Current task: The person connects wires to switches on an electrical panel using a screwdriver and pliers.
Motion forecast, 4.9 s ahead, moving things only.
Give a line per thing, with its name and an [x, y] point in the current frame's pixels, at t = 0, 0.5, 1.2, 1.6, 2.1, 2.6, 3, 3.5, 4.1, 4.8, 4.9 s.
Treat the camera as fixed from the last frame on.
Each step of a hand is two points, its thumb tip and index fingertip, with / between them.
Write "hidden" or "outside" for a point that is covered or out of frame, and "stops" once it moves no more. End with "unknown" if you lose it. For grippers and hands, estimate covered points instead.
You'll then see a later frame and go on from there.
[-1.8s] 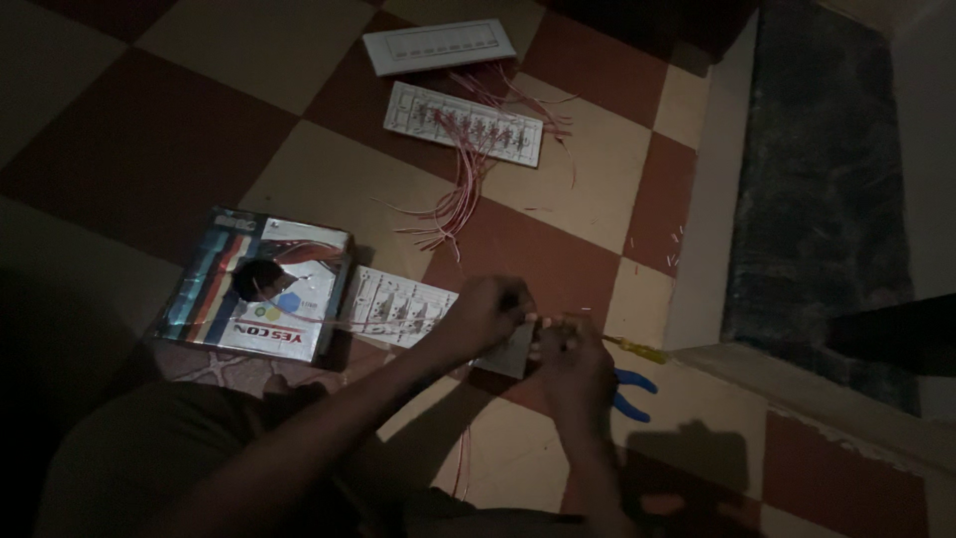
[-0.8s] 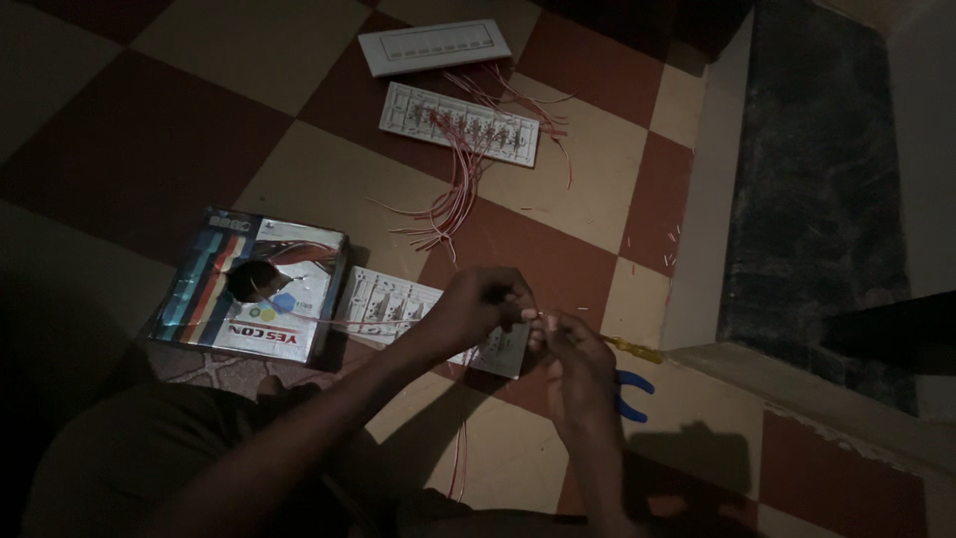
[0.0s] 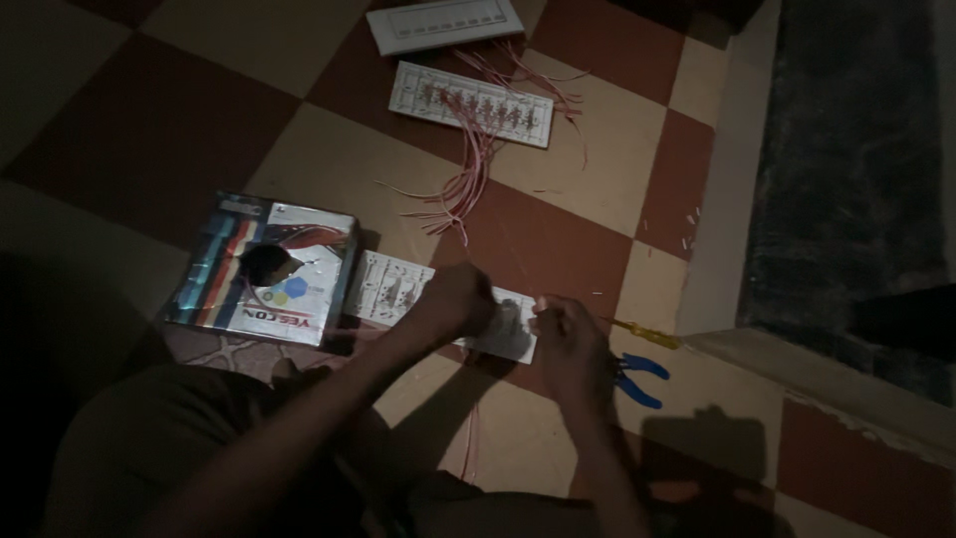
white switch panel: [441, 306] [441, 306] [441, 306] [441, 306] [443, 305] [450, 305] [445, 307] [447, 308] [463, 313] stops
yellow screwdriver: [642, 332] [642, 332] [606, 306] [567, 305] [517, 313] [511, 311] [507, 312] [497, 312] [510, 311] stops
red wire: [347, 332] [292, 350] [327, 331] stops
left hand: [489, 311]/[484, 303] [449, 278]/[443, 274] [472, 315]/[473, 306] [485, 317]/[478, 300] [481, 310]/[480, 296] [484, 317]/[481, 298] [484, 315]/[479, 298] [490, 320]/[479, 302] [482, 302]/[472, 296] [485, 308]/[473, 297] [486, 309]/[473, 298]
right hand: [542, 308]/[542, 308] [514, 325]/[516, 313] [629, 326]/[638, 310] [587, 321]/[606, 296] [535, 323]/[549, 303] [527, 320]/[535, 303] [527, 326]/[528, 304] [523, 342]/[509, 306] [512, 317]/[517, 296] [512, 315]/[510, 300] [496, 327]/[502, 305]

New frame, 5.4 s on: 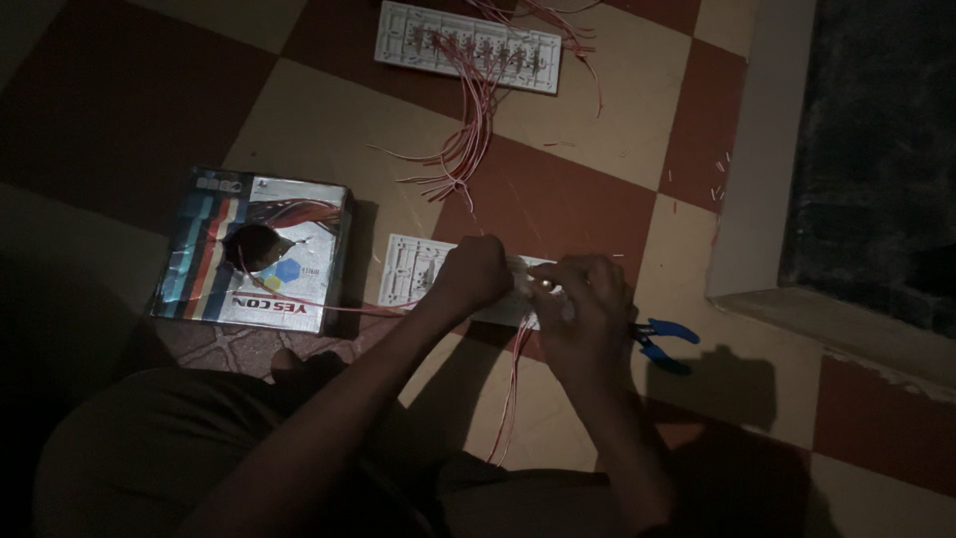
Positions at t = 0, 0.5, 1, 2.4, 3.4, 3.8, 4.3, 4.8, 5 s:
white switch panel: [484, 284] [487, 283] [488, 283] [486, 281] [486, 278] [482, 284] [486, 299] [497, 267] [495, 261]
yellow screwdriver: [544, 282] [541, 277] [535, 279] [539, 274] [523, 270] [531, 281] [541, 293] [549, 304] [555, 318]
left hand: [505, 273]/[493, 264] [505, 272]/[493, 264] [506, 271]/[494, 261] [507, 277]/[498, 266] [513, 265]/[507, 250] [515, 257]/[517, 250] [507, 300]/[522, 260] [514, 260]/[505, 229] [519, 243]/[519, 215]
right hand: [533, 287]/[538, 275] [551, 277]/[543, 258] [543, 277]/[538, 265] [535, 285]/[536, 266] [532, 299]/[534, 234] [531, 321]/[525, 264] [541, 326]/[538, 303] [557, 316]/[568, 329] [542, 311]/[564, 320]

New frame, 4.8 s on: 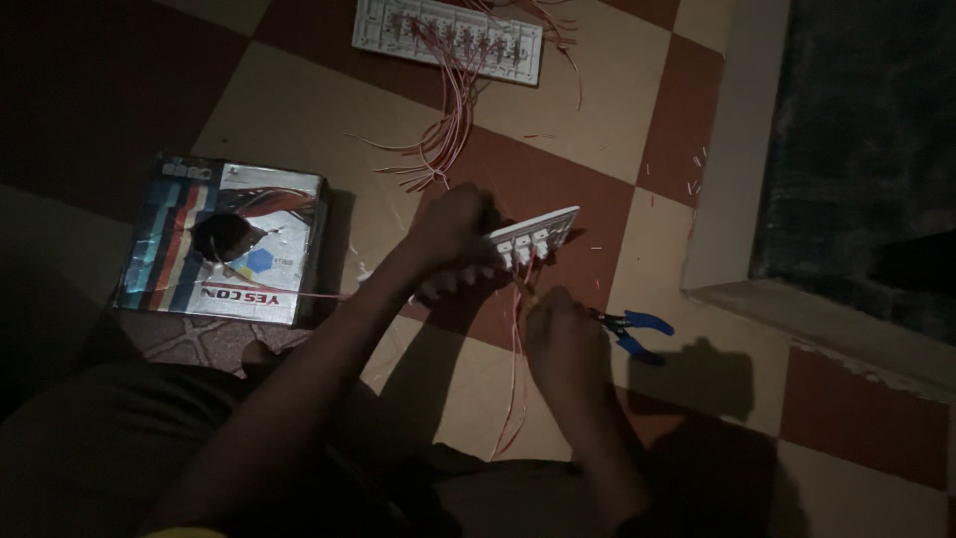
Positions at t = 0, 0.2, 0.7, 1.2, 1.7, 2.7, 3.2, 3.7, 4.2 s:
white switch panel: [475, 257] [473, 251] [479, 243] [477, 245] [474, 245] [463, 241] [460, 243] [460, 234] [453, 225]
yellow screwdriver: [526, 293] [531, 306] [528, 277] [524, 281] [532, 295] [519, 295] [506, 282] [519, 274] hidden
left hand: [492, 251]/[483, 219] [497, 233]/[497, 205] [490, 253]/[512, 217] [497, 241]/[520, 213] [500, 246]/[520, 213] [477, 234]/[504, 207] [488, 232]/[508, 215] [492, 243]/[498, 199] [477, 220]/[482, 198]
right hand: [534, 304]/[544, 317] [518, 300]/[541, 308] [539, 283]/[546, 299] [519, 288]/[518, 319] [525, 297]/[538, 300] [510, 299]/[527, 294] [496, 289]/[517, 294] [513, 280]/[524, 293] [580, 247]/[590, 263]

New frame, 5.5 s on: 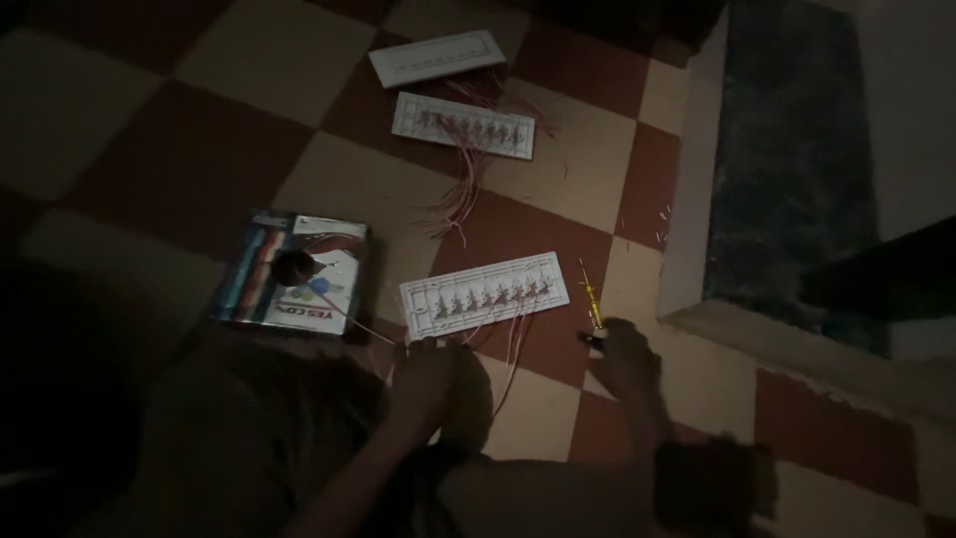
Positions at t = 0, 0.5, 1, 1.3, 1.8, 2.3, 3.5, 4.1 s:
blue-handled pliers: [596, 342] [587, 407] [543, 427] [521, 418] [508, 419] [487, 441] [518, 414] [536, 411]
red wire: [373, 332] [365, 409] [366, 435] [372, 435] [371, 416] [372, 451] [390, 433] [388, 432]
left hand: [452, 367]/[449, 356] [472, 394]/[460, 396] [476, 428]/[473, 417] [474, 427]/[462, 410] [447, 390]/[442, 378] [474, 415]/[459, 390] [479, 401]/[478, 397] [472, 381]/[471, 374]
right hand: [593, 360]/[607, 326] [575, 380]/[577, 385] [534, 402]/[538, 392] [534, 422]/[529, 408] [514, 421]/[510, 401] [485, 440]/[479, 423] [528, 431]/[521, 405] [538, 410]/[535, 403]

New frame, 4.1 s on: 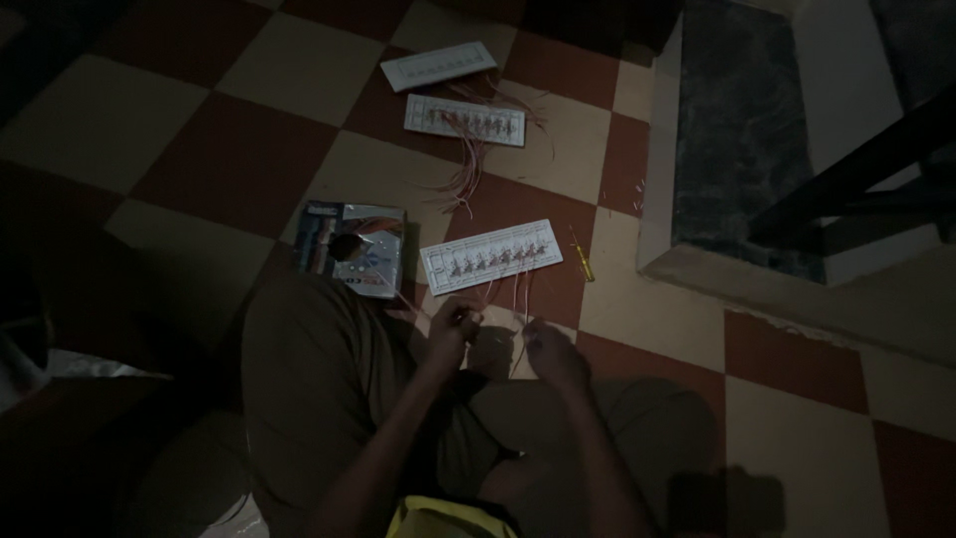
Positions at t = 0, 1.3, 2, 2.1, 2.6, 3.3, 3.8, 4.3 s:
blue-handled pliers: [529, 332] [503, 332] [573, 346] [569, 337] stops
left hand: [475, 312]/[474, 308] [497, 325]/[478, 318] [490, 328]/[486, 324] [491, 332]/[486, 327] [494, 326]/[492, 318] [499, 328]/[495, 321] [498, 328]/[494, 322] [498, 321]/[492, 314]
right hand: [530, 332]/[528, 330] [506, 348]/[508, 333] [532, 330]/[543, 298] [514, 336]/[516, 317] [517, 329]/[514, 339] [520, 323]/[512, 341] [512, 330]/[508, 334] [510, 330]/[510, 327]

